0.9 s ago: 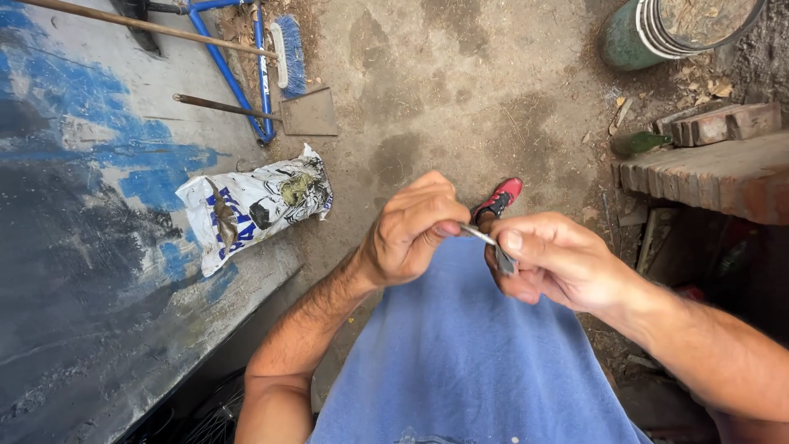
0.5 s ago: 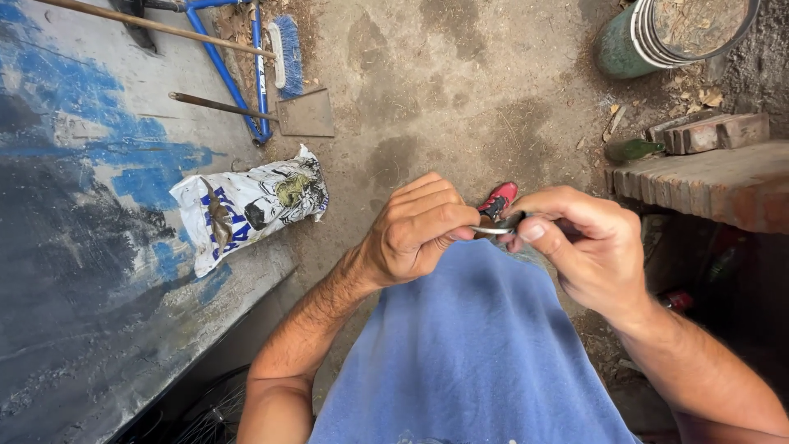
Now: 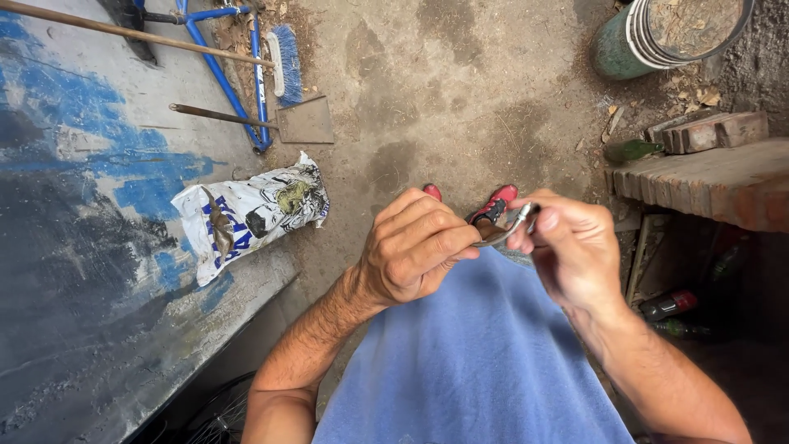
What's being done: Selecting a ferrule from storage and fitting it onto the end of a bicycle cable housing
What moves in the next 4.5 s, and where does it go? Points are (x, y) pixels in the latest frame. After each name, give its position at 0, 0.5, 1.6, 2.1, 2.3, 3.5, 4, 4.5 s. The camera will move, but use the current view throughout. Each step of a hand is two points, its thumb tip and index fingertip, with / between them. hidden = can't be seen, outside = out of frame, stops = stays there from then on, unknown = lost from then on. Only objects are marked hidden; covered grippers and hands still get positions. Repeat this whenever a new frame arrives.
curved silver metal cable guide tube: (499, 238) (506, 243) (480, 234) (470, 232) (476, 230) (476, 247) stops
small folded gray sandpaper piece: (531, 220) (501, 244) hidden hidden hidden (479, 234) (478, 267) (489, 278)
left hand: (479, 251)/(485, 235) (490, 252)/(492, 246) (474, 234)/(471, 233) (447, 229)/(457, 229) (478, 243)/(462, 234) (456, 249)/(460, 262) (455, 237)/(458, 265) (461, 243)/(455, 258)
right hand: (544, 216)/(518, 208) (525, 245)/(500, 235) (495, 235)/(491, 226) (493, 240)/(493, 225) (506, 224)/(498, 212) (492, 239)/(488, 227) (488, 259)/(483, 267) (490, 257)/(500, 291)

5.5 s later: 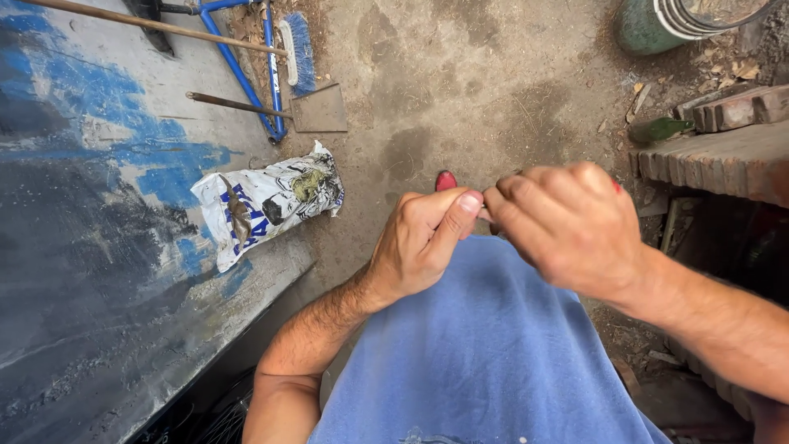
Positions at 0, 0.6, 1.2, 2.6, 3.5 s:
curved silver metal cable guide tube: (483, 211) (483, 217) (496, 217) (513, 222) (495, 215)
small folded gray sandpaper piece: hidden (483, 235) (519, 187) (530, 219) (526, 178)
left hand: (470, 200)/(460, 235) (459, 203)/(455, 240) (465, 203)/(459, 241) (498, 242)/(502, 256) (408, 206)/(435, 179)
right hand: (492, 209)/(493, 190) (496, 233)/(490, 235) (540, 180)/(517, 205) (546, 225)/(515, 219) (532, 178)/(521, 183)

